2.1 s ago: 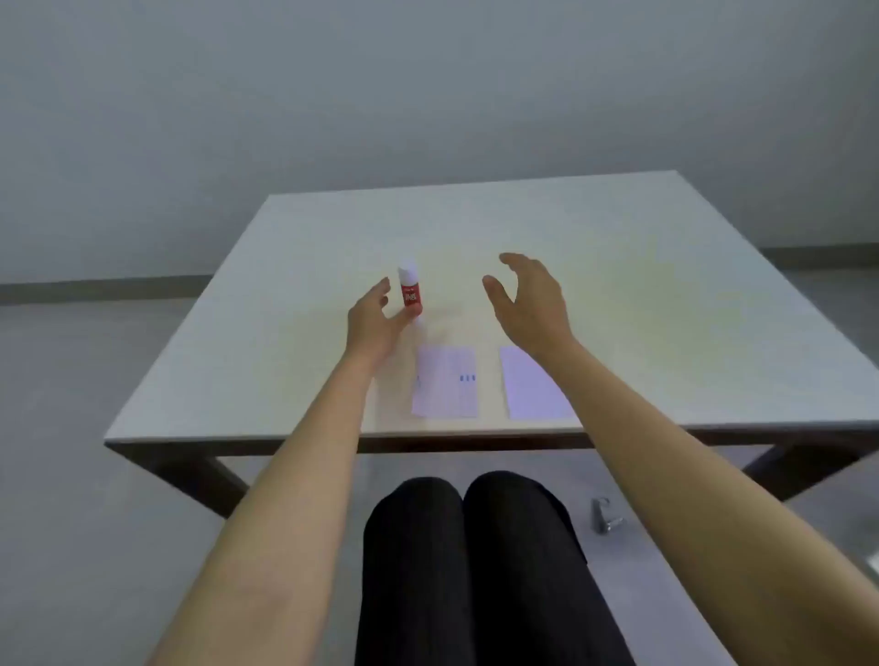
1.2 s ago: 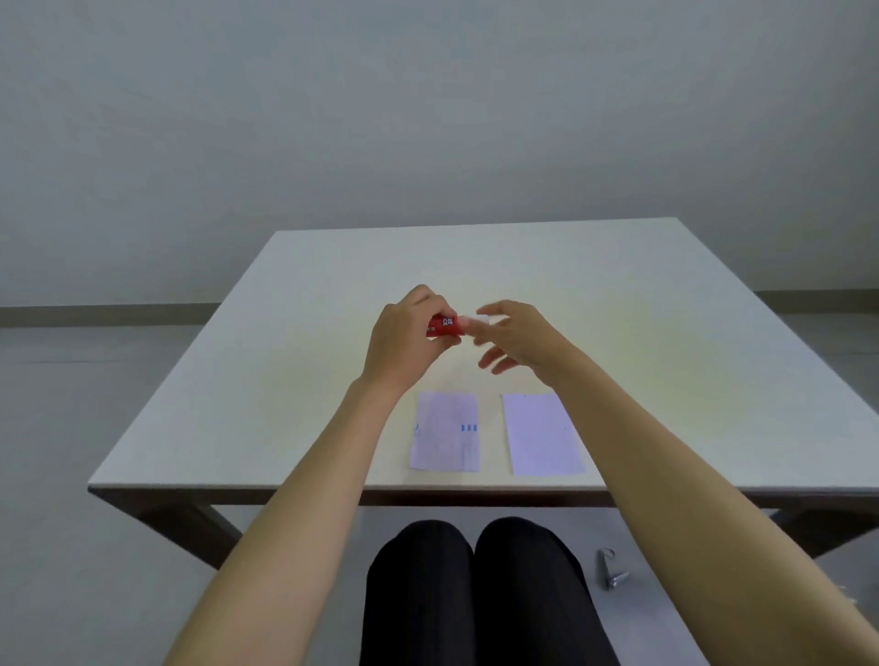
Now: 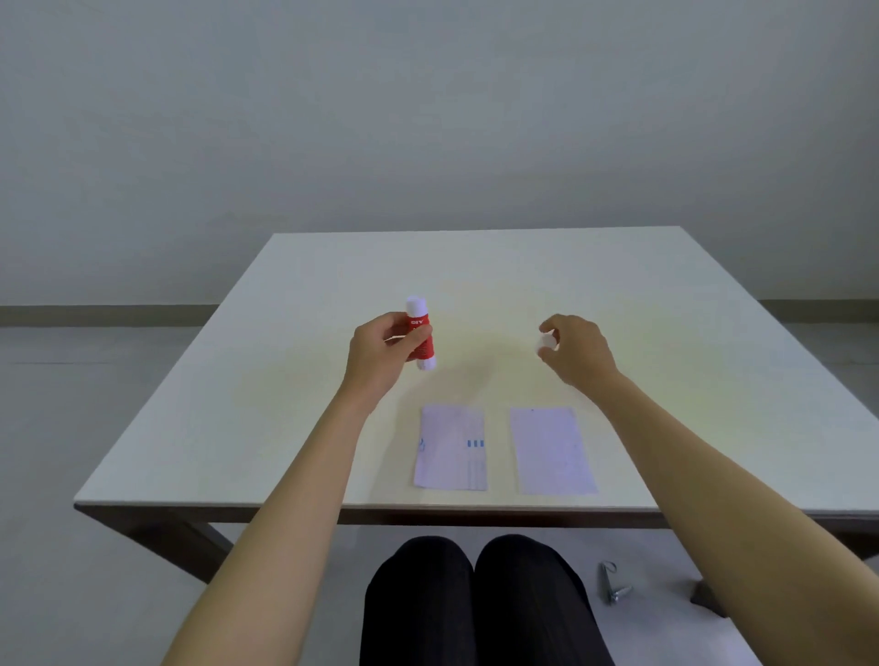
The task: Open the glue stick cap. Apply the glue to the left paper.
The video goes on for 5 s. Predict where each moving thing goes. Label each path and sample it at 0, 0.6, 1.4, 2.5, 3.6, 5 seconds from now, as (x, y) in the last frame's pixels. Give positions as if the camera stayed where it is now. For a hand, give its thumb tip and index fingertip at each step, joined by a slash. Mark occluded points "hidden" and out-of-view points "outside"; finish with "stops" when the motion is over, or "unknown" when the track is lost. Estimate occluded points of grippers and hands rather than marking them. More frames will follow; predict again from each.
red glue stick: (422, 335) (449, 320) (458, 317) (462, 325) (476, 397) (499, 427)
left hand: (423, 329)/(424, 326) (446, 318)/(443, 310) (456, 311)/(456, 304) (457, 316)/(458, 308) (435, 472)/(434, 392) (434, 484)/(431, 398)
right hand: (549, 342)/(545, 330) (478, 332)/(475, 314) (490, 304)/(479, 356) (490, 320)/(476, 357) (473, 400)/(468, 393) (495, 436)/(484, 426)

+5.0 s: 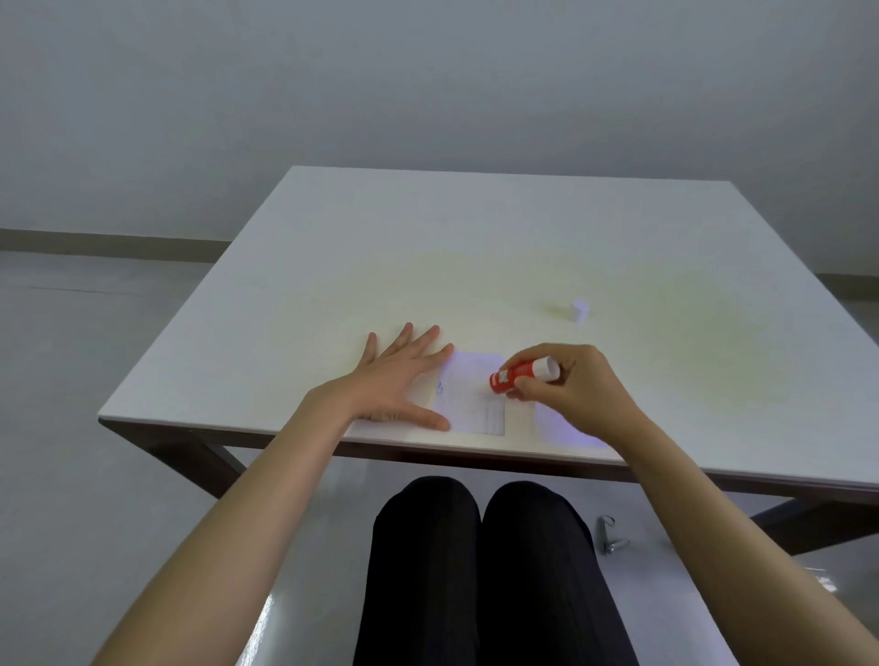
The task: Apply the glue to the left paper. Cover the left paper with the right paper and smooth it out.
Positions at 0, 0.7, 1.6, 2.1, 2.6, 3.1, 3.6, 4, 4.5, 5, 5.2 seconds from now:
red glue stick: (521, 375) (506, 397) (503, 344) (403, 264) (407, 280) stops
printed paper slip: (470, 393) (470, 393) (470, 393) (470, 393) (472, 397) (552, 307) (585, 365) (579, 387) (580, 394) (580, 403) (579, 404)
left hand: (449, 427)/(450, 343) (450, 427)/(450, 342) (458, 367)/(454, 306) (411, 251)/(412, 257) (409, 271)/(409, 281) (438, 280)/(447, 298) (545, 364)/(547, 364) (532, 378)/(539, 384) (532, 384)/(536, 390) (535, 393)/(531, 393) (546, 388)/(547, 343)
right hand: (516, 383)/(506, 373) (507, 407)/(491, 400) (513, 346)/(499, 343) (491, 367)/(485, 355) (447, 484)/(463, 468) (592, 340)/(599, 343) (616, 394)/(623, 403) (601, 415)/(617, 436) (601, 425)/(616, 441) (594, 432)/(626, 426) (591, 431)/(612, 420)

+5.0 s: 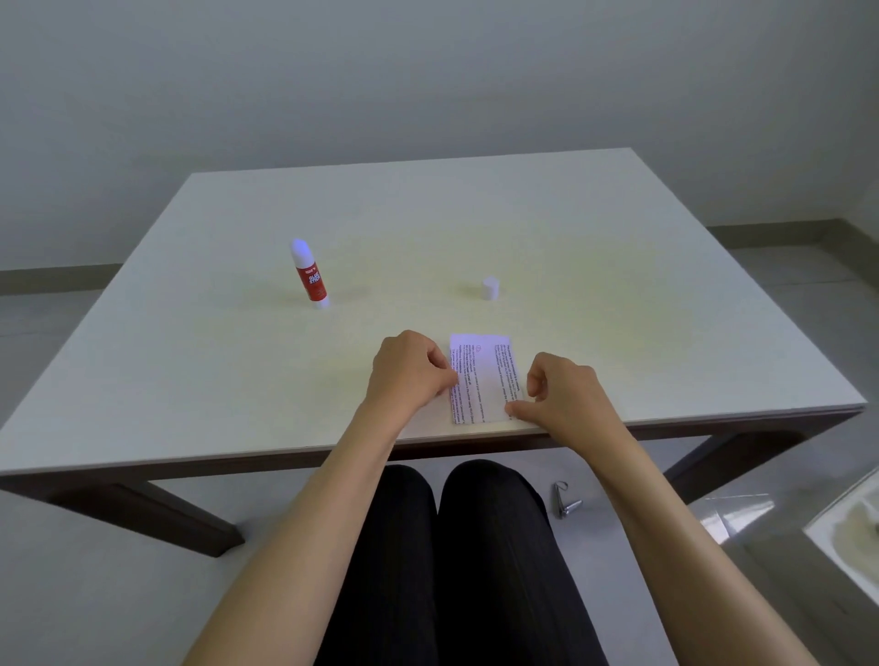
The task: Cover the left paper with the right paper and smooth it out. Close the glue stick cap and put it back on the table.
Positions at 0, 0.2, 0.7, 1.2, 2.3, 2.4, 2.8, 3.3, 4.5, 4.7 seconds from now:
red glue stick: (310, 276) (310, 276) (310, 276) (310, 276) (310, 276) (310, 276) (310, 276) (310, 276) (382, 260) (380, 261)
printed paper slip: (485, 379) (484, 380) (412, 373) stops
left hand: (450, 376)/(447, 377) (461, 370)/(457, 325) (433, 388)/(428, 333) (416, 401)/(405, 328) (413, 407)/(404, 328) (414, 407)/(404, 328) (413, 407)/(402, 327) (410, 393)/(387, 309) (388, 251)/(388, 245) (387, 249)/(387, 245)
right hand: (509, 405)/(535, 395) (505, 405)/(524, 391) (457, 389)/(470, 376) (398, 372)/(417, 321) (435, 373)/(439, 324) (401, 414)/(403, 353) (387, 429)/(383, 365) (424, 365)/(430, 310) (389, 293)/(408, 295) (413, 257)/(395, 301)

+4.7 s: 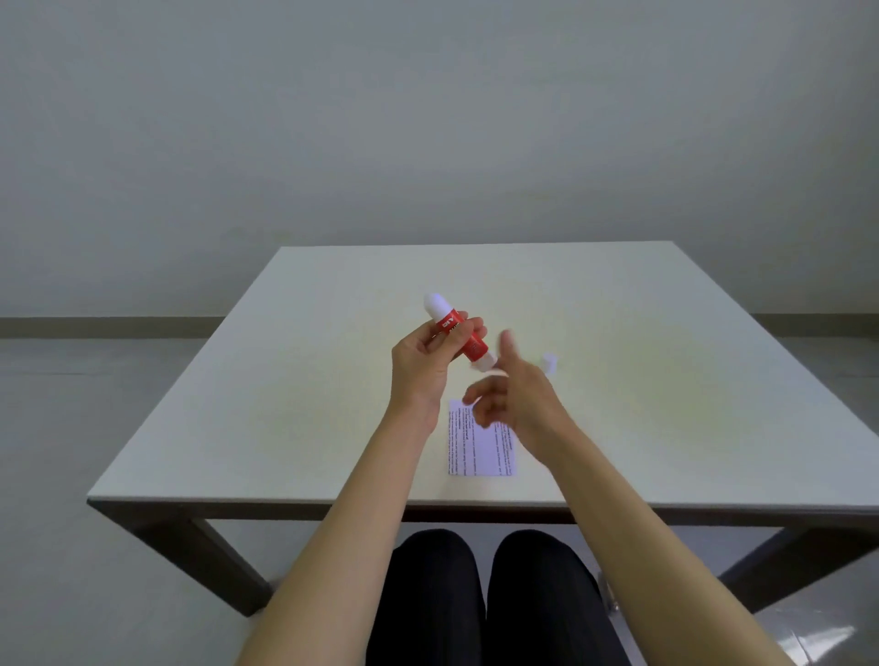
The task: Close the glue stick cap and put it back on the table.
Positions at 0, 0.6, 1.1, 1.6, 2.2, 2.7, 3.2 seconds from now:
red glue stick: (463, 334) (476, 338) (474, 331) (438, 347) (457, 362) (471, 374) (426, 343)
white glue stick cap: (548, 364) (548, 364) (548, 364) (521, 360) (483, 354) (499, 365) (427, 321)
left hand: (473, 325)/(472, 322) (484, 325)/(484, 323) (480, 316)/(484, 319) (452, 351)/(452, 330) (470, 366)/(467, 337) (487, 381)/(486, 362) (429, 343)/(422, 341)
right hand: (493, 333)/(470, 369) (504, 341)/(470, 373) (505, 341)/(474, 365) (537, 367)/(538, 339) (486, 356)/(478, 345) (498, 339)/(514, 366) (513, 345)/(506, 363)

